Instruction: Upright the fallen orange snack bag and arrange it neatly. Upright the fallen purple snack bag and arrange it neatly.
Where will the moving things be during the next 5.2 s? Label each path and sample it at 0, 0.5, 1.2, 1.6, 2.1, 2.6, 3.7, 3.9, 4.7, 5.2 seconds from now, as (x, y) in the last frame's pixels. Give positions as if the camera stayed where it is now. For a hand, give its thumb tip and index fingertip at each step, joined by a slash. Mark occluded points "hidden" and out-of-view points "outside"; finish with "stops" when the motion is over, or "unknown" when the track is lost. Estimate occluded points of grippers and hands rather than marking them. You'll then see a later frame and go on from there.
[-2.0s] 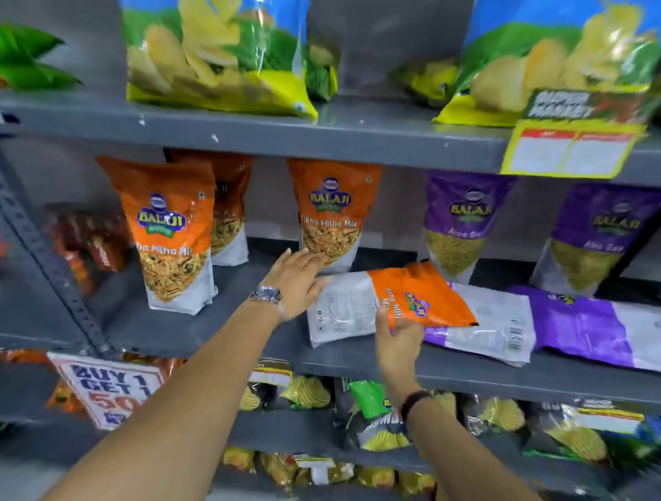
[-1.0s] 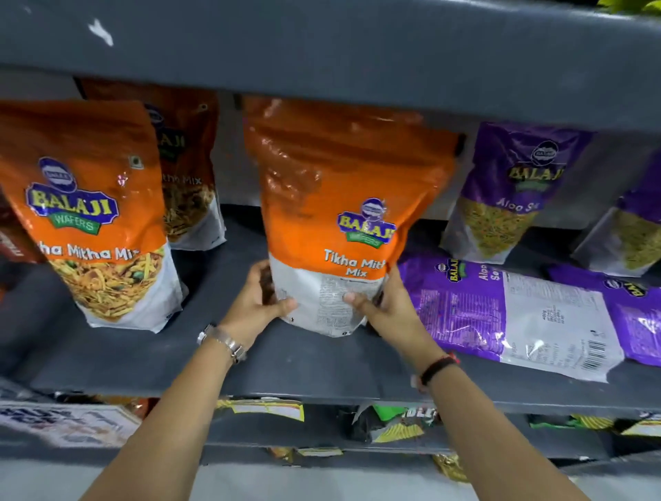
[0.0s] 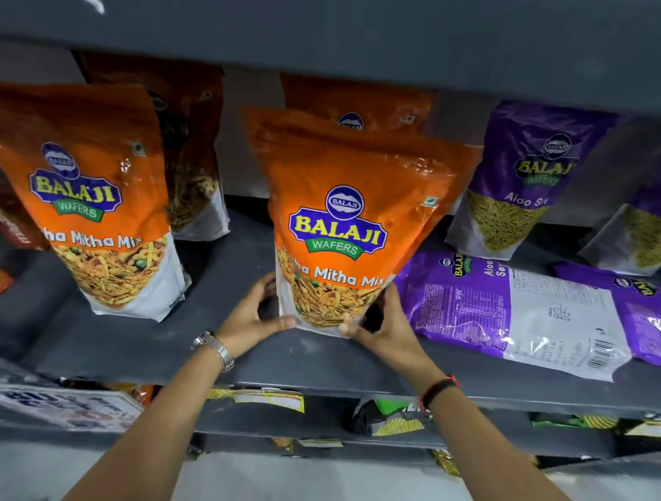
purple Balaji Aloo Sev bag: (510, 313) (510, 313) (492, 307) (515, 236) (520, 256) (519, 241) stops
purple Balaji Aloo Sev bag: (630, 308) (630, 308) (630, 308) (630, 308) (630, 308) (630, 308) (630, 308) (628, 320) outside outside
left hand: (305, 320)/(284, 271) (314, 300)/(249, 256) (514, 350)/(506, 337) (509, 274)/(513, 249) (454, 286)/(431, 253) (515, 319)/(469, 272) outside outside outside outside
right hand: (339, 324)/(362, 276) (381, 305)/(410, 251) (551, 288)/(560, 294) (532, 305)/(533, 272) (636, 284)/(581, 293) (557, 308)/(564, 269) outside outside outside outside

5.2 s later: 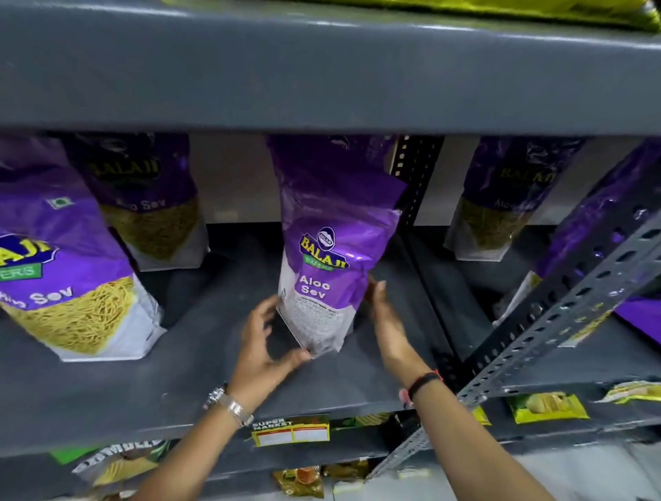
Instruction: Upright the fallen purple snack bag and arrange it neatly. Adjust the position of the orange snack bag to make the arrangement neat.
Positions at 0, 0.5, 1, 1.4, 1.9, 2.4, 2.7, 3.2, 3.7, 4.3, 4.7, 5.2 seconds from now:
purple Balaji Aloo Sev bag: (54, 256) (54, 256) (54, 256) (54, 256) (54, 256) (54, 256) (65, 251) (97, 270) (68, 279) stops
purple Balaji Aloo Sev bag: (330, 258) (322, 248) (321, 242) (343, 255) (348, 256) (356, 258) stops
left hand: (317, 356)/(282, 296) (328, 339)/(297, 290) (297, 335)/(280, 297) (316, 356)/(291, 318) (321, 358)/(294, 329) (157, 359)/(143, 354) (84, 354)/(53, 307) (115, 379)/(91, 343) (84, 379)/(57, 330) outside outside outside
right hand: (373, 280)/(345, 275) (369, 278)/(358, 261) (333, 337)/(350, 304) (360, 358)/(372, 318) (370, 358)/(377, 321) (260, 362)/(261, 355) (125, 365)/(175, 302) (145, 379)/(175, 329) (147, 370)/(191, 331) outside outside outside

